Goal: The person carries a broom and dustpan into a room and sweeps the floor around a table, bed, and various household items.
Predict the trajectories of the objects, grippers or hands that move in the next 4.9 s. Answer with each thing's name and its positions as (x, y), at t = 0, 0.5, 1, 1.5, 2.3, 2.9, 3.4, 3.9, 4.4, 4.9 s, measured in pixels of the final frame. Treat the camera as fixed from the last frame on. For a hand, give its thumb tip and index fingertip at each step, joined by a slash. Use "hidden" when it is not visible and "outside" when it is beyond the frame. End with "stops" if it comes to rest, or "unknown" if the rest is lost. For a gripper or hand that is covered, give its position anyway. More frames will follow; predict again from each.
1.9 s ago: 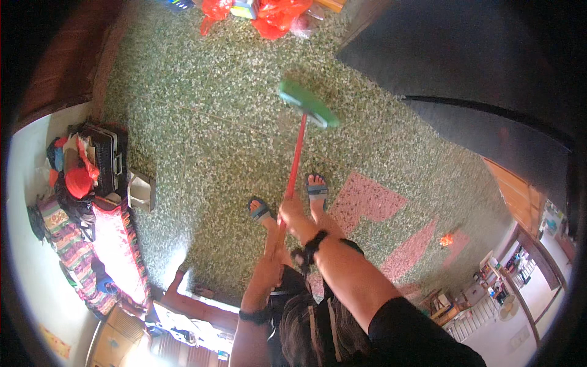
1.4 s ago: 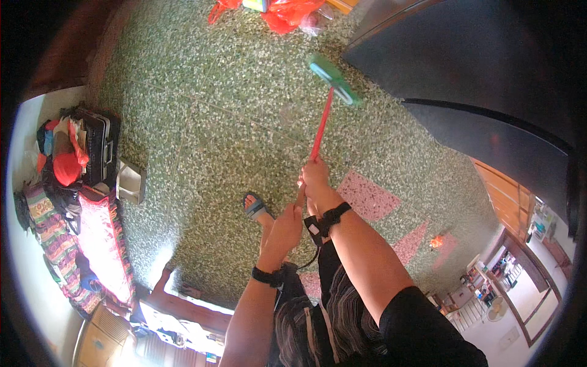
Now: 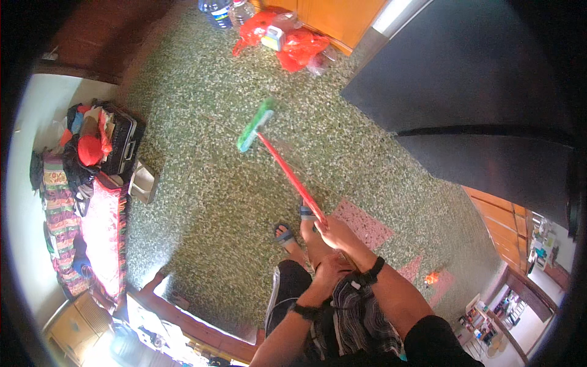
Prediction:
green broom with red handle: (284, 168) (293, 169) (304, 175) (329, 181) (336, 186) (320, 190) (346, 215) (329, 209) (337, 221) (384, 232)
left hand: (333, 255)/(344, 255) (231, 301)/(238, 303) (256, 333)/(259, 334) (264, 299)/(269, 300) (391, 205)/(393, 208) (346, 217)/(353, 223) (375, 251)/(383, 256) (359, 233)/(369, 236) (371, 255)/(379, 261) (405, 259)/(409, 265)
right hand: (317, 221)/(322, 224) (342, 200)/(349, 204) (357, 222)/(368, 229) (386, 219)/(395, 226) (396, 221)/(400, 222) (366, 243)/(364, 240) (394, 276)/(397, 272) (370, 262)/(375, 259) (383, 284)/(388, 281) (417, 282)/(420, 283)

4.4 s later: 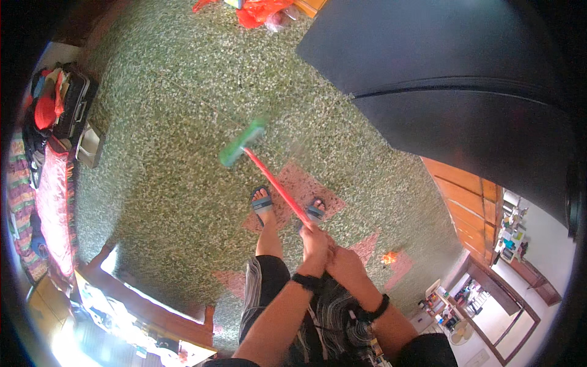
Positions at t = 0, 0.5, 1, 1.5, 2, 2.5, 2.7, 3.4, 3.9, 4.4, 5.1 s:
green broom with red handle: (270, 178) (328, 196) (316, 174) (359, 206) (309, 185) (378, 223) (371, 224) (361, 222) (339, 212) (377, 236) (383, 233)
left hand: (312, 221)/(322, 228) (355, 230)/(360, 237) (334, 206)/(338, 213) (375, 246)/(374, 249) (315, 214)/(319, 222) (381, 253)/(383, 260) (370, 262)/(375, 268) (374, 253)/(376, 262) (352, 243)/(357, 251) (383, 262)/(385, 269) (376, 253)/(376, 258)
right hand: (326, 255)/(333, 253) (370, 256)/(374, 258) (352, 233)/(351, 232) (377, 268)/(378, 269) (342, 242)/(340, 239) (393, 277)/(393, 279) (395, 287)/(394, 288) (383, 278)/(383, 280) (374, 274)/(374, 272) (393, 284)/(392, 286) (391, 276)/(388, 276)

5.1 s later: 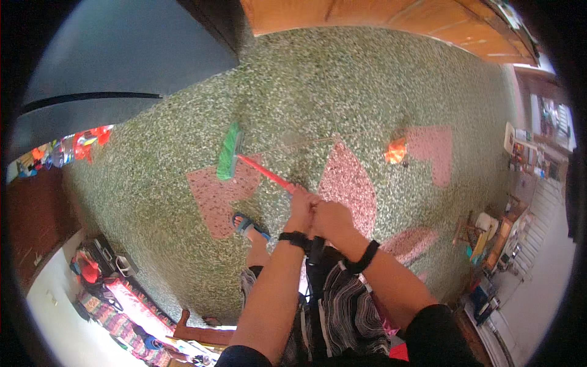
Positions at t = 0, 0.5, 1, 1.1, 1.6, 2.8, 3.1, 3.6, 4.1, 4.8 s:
green broom with red handle: (260, 169) (324, 173) (268, 173) (285, 173) (392, 182) (380, 170) (416, 178) (385, 155) (413, 183) (401, 173)
left hand: (304, 187)/(307, 193) (365, 208)/(369, 216) (305, 193)/(313, 202) (328, 197)/(334, 206) (412, 221)/(417, 227) (400, 197)/(400, 202) (448, 209)/(446, 212) (416, 201)/(415, 204) (432, 225)/(437, 235) (436, 205)/(445, 212)
right hand: (317, 213)/(323, 213) (380, 243)/(386, 246) (319, 219)/(323, 221) (341, 225)/(345, 225) (435, 248)/(436, 250) (424, 214)/(423, 219) (454, 222)/(453, 224) (430, 219)/(426, 223) (446, 251)/(444, 253) (447, 226)/(450, 232)

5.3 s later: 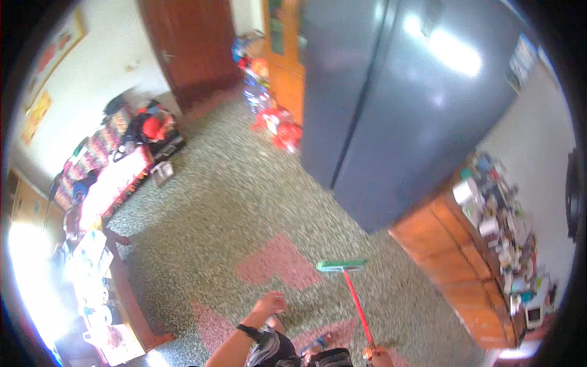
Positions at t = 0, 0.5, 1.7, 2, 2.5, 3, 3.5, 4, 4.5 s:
green broom with red handle: (355, 298) (240, 234) (121, 184) (103, 184) (86, 196) (76, 216) (77, 239) (81, 229) (76, 219)
left hand: (281, 300)/(284, 298) (170, 313)/(170, 316) (106, 255)/(108, 256) (94, 205)/(98, 207) (82, 202)/(85, 206) (89, 219)/(93, 220) (82, 210)/(83, 208) (69, 204)/(69, 202) (67, 200)/(67, 198)
right hand: (371, 350)/(372, 361) (277, 275)/(283, 287) (135, 175)/(140, 176) (114, 176)/(117, 176) (94, 183)/(97, 180) (82, 203)/(84, 199) (83, 233)/(86, 231) (86, 218)/(86, 215) (77, 203)/(76, 199)

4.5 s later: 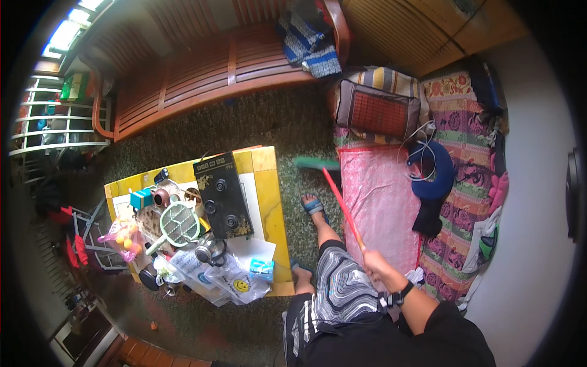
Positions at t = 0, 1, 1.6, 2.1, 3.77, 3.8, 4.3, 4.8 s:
green broom with red handle: (340, 201) (333, 273) (336, 258) (335, 294) (291, 340) (291, 341) (307, 325) (279, 343)
left hand: (285, 357)/(286, 360) (228, 345)/(231, 349) (245, 352)/(246, 355) (259, 340)/(254, 336) (246, 336)/(235, 317) (246, 335)/(236, 318) (224, 332)/(223, 319) (236, 344)/(230, 321)
right hand: (363, 245)/(363, 261) (346, 312)/(344, 322) (337, 297)/(335, 301) (336, 326)/(337, 324) (264, 358)/(257, 362) (263, 359)/(256, 363) (281, 340)/(278, 339) (251, 365)/(245, 366)

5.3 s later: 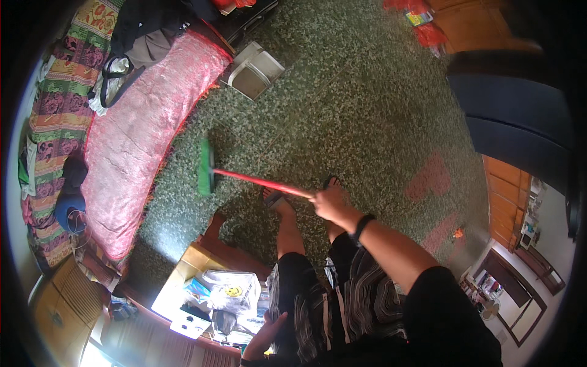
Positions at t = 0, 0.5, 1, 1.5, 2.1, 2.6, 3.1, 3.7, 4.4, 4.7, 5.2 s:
green broom with red handle: (255, 181) (368, 187) (333, 169) (412, 182) (359, 147) (373, 186) (377, 184) (419, 205) (439, 227) (425, 221) (431, 222)
left hand: (282, 316)/(268, 315) (295, 309)/(277, 313) (310, 319)/(307, 303) (332, 297)/(306, 294) (337, 303)/(321, 299) (326, 300)/(312, 300) (327, 303)/(310, 302) (361, 294)/(350, 298) (357, 298)/(344, 297) (424, 256)/(416, 259) (438, 241)/(439, 245)
right hand: (317, 206)/(322, 208) (420, 227)/(428, 237) (382, 200)/(384, 204) (448, 226)/(451, 233) (398, 192)/(401, 199) (411, 242)/(412, 245) (403, 221)/(407, 227) (431, 246)/(429, 249) (452, 257)/(452, 261) (436, 260)/(434, 263) (446, 255)/(443, 254)

